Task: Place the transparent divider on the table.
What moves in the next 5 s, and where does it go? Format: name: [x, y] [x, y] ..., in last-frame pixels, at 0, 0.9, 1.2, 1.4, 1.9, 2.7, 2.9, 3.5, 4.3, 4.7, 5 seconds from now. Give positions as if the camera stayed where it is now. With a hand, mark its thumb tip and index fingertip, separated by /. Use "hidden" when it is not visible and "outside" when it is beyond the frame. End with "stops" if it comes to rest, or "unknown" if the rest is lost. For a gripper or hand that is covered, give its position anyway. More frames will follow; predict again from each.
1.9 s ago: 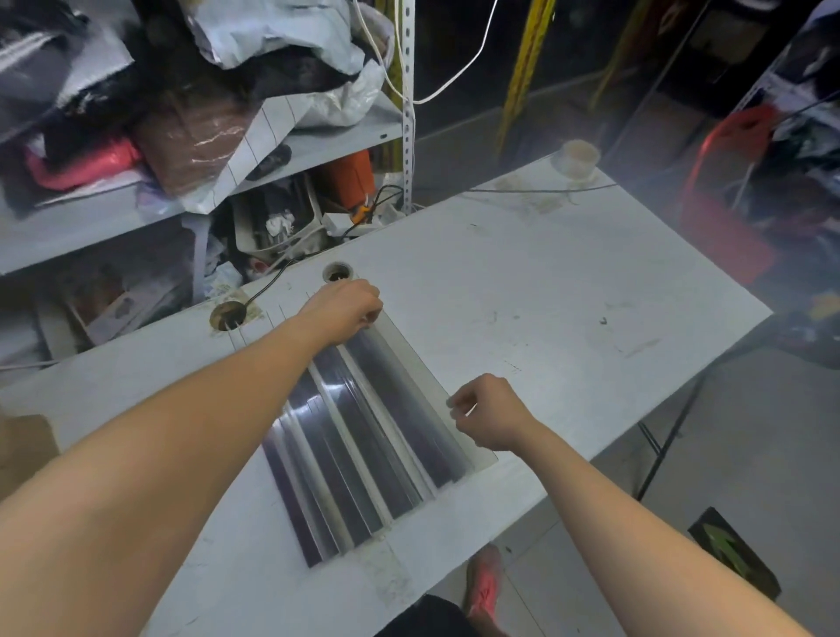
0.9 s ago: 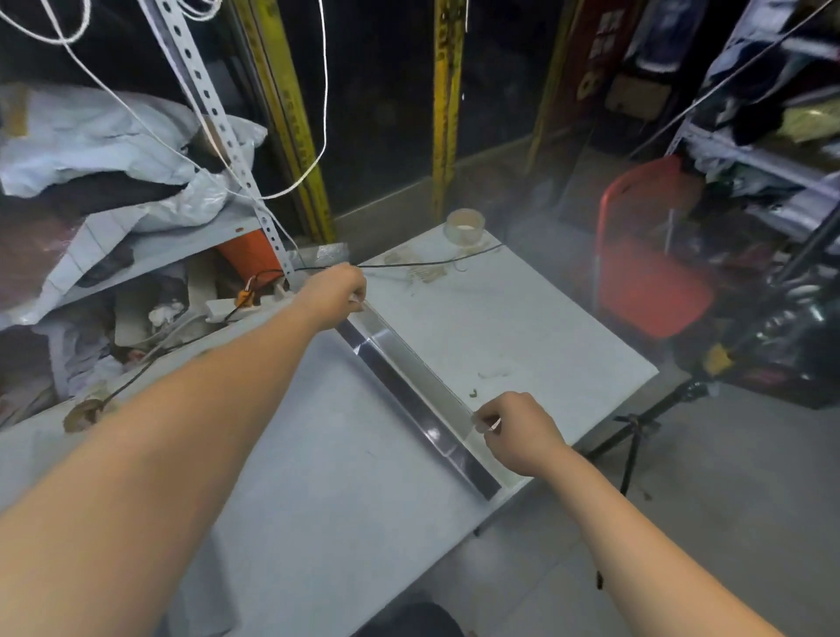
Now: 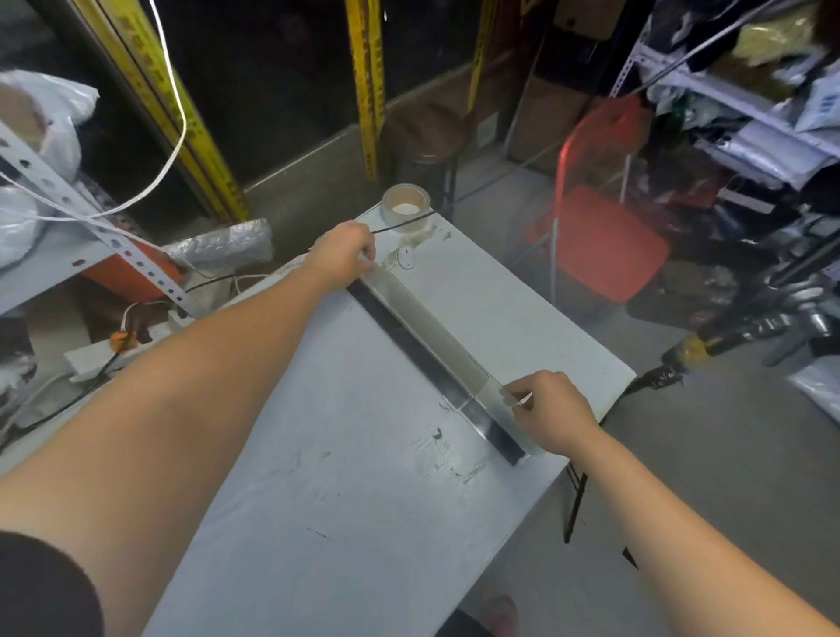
left hand: [368, 265]/[367, 259] [378, 266]/[373, 234] [334, 300]/[316, 269] [294, 362]/[260, 328] outside outside outside outside outside [16, 581]/[6, 591] [154, 529]/[144, 525]
right hand: [523, 400]/[500, 394] [522, 394]/[507, 364] [490, 391]/[472, 357] [452, 429]/[431, 392] outside/[238, 616] outside outside outside outside outside outside

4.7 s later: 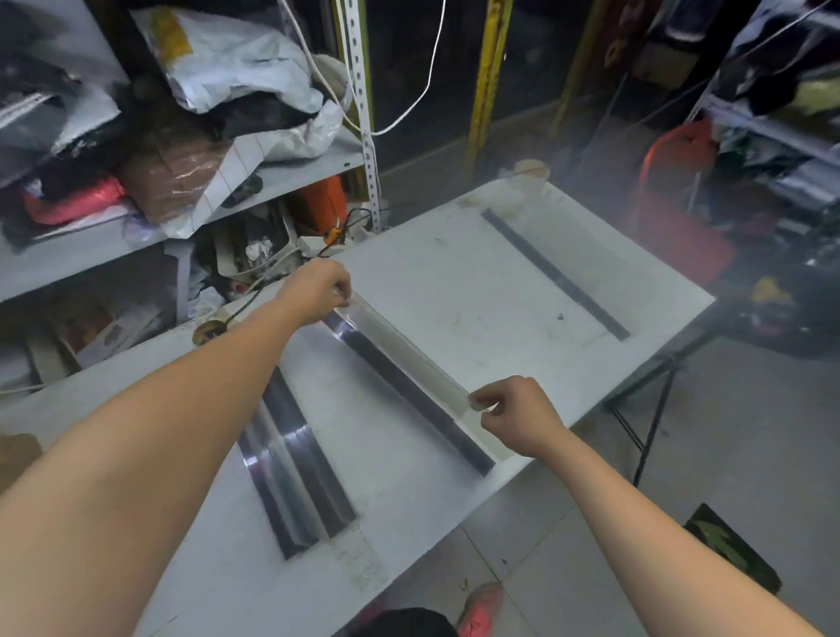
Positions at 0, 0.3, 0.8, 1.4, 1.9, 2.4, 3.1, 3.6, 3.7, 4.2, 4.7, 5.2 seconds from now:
clear divider with black strip: [413, 384] [477, 367] [517, 329] [500, 312] stops
left hand: [343, 303]/[345, 302] [426, 282]/[425, 275] [477, 249]/[476, 242] [461, 240]/[459, 234] [459, 239]/[462, 223] [440, 247]/[436, 218] [326, 373]/[300, 354] [242, 442]/[219, 407] [231, 443]/[206, 409] [197, 429]/[186, 404] [226, 391]/[222, 362] [251, 372]/[261, 368]
right hand: [496, 414]/[470, 405] [569, 406]/[541, 398] [598, 362]/[574, 352] [572, 337]/[554, 334] [567, 337]/[552, 324] [564, 335]/[555, 305] [489, 376]/[466, 333] [400, 405]/[375, 362] [380, 408]/[358, 364] [327, 418]/[318, 375] [317, 436]/[313, 399] [309, 455]/[313, 431]

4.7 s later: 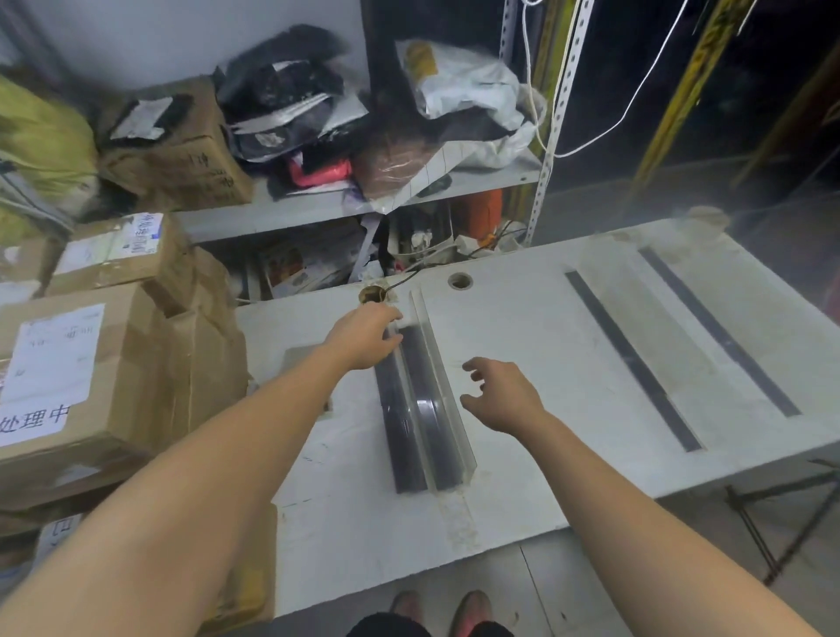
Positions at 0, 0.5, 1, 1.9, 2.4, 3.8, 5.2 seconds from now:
clear divider with black strip: [438, 398] [436, 399] [445, 391] [543, 382] [540, 374] stops
left hand: [400, 334]/[399, 312] [414, 328]/[421, 327] [412, 317]/[414, 317] [511, 283]/[512, 278] [517, 285]/[516, 279] [431, 317]/[425, 292] [370, 331]/[384, 314]
right hand: [464, 392]/[464, 362] [451, 407]/[455, 390] [482, 408]/[472, 401] [609, 431]/[591, 418] [601, 417]/[579, 403] [558, 372]/[551, 339] [409, 390]/[416, 367]

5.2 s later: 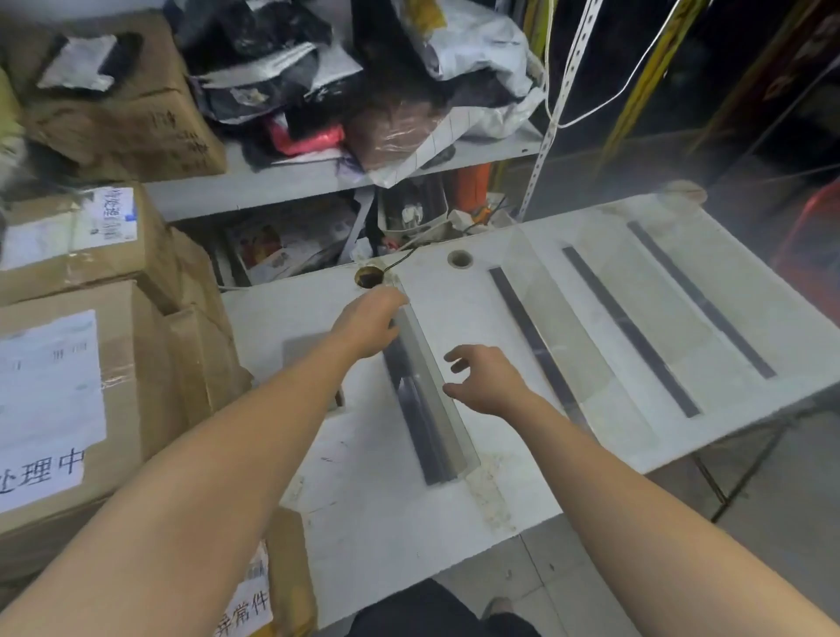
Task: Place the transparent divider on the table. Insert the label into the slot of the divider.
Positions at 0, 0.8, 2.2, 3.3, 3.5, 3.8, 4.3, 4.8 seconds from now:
clear divider with black strip: [423, 391] [426, 386] [453, 398] stops
left hand: [391, 321]/[404, 301] [390, 312]/[390, 308] [419, 296]/[417, 287] [397, 315]/[402, 283] [380, 328]/[377, 295] [330, 384]/[318, 353] [301, 408]/[301, 368] [296, 387]/[310, 379]
right hand: [446, 383]/[446, 357] [465, 407]/[453, 384] [508, 453]/[489, 423] [497, 434]/[494, 398] [505, 420]/[500, 378] [491, 404]/[468, 368] [403, 384]/[382, 355] [380, 378]/[365, 359]

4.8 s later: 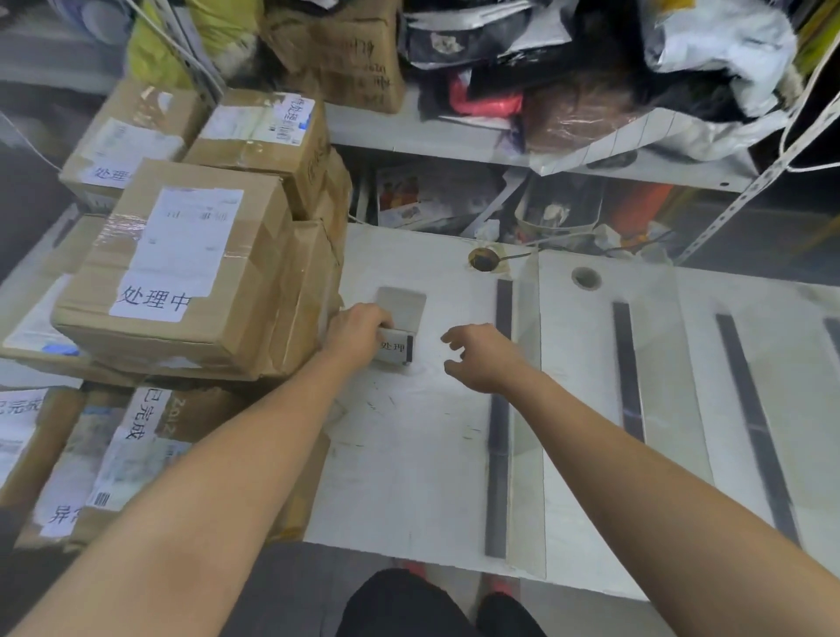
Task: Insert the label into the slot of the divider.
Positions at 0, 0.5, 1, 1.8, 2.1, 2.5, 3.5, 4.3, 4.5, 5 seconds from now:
label holder reading 待处理: [390, 345] [386, 302] [389, 281] [435, 233] [458, 266] [466, 282] stops
label holder reading 异常件: hidden [385, 347] [388, 341] [535, 265] [575, 272] [592, 280] [701, 327] outside outside outside
left hand: [373, 330]/[388, 329] [369, 294]/[382, 288] [375, 271]/[386, 264] [427, 220]/[434, 211] [451, 256]/[459, 251] [459, 269]/[469, 266] [520, 251]/[510, 233] outside/[815, 296] outside/[824, 276] [801, 292]/[778, 265]
right hand: [448, 357]/[443, 334] [421, 351]/[412, 330] [407, 334]/[400, 322] [553, 263]/[548, 255] [593, 272]/[593, 259] [610, 287]/[610, 274] [722, 333]/[713, 316] outside outside outside

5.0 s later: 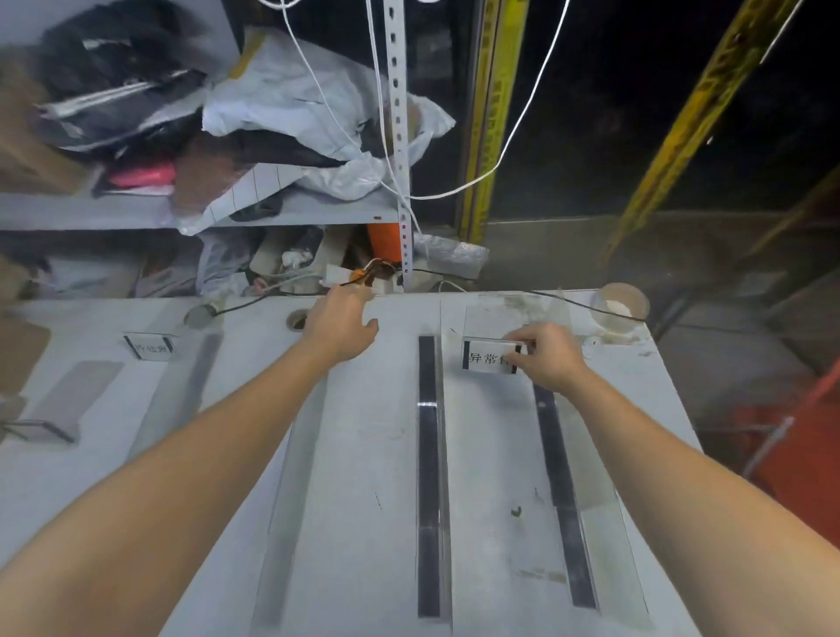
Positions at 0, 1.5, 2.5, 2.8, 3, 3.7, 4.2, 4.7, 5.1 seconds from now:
label holder reading 异常件: [491, 356] hidden hidden hidden hidden hidden hidden [480, 374] [480, 374]
label holder reading 已完成: [37, 432] [37, 432] [37, 432] [37, 432] [37, 432] [16, 433] [22, 416] [154, 431] [287, 402]
label holder reading 处理中: hidden hidden hidden hidden hidden outside outside [90, 452] [162, 412]
left hand: [377, 316]/[370, 291] [182, 374]/[168, 337] outside outside outside outside outside [65, 469]/[50, 462] [140, 414]/[134, 400]
right hand: [508, 354]/[506, 340] [362, 347]/[362, 319] [21, 438]/[25, 414] [22, 436]/[30, 412] [22, 431]/[37, 407] outside outside [137, 456]/[158, 434] [287, 426]/[298, 424]

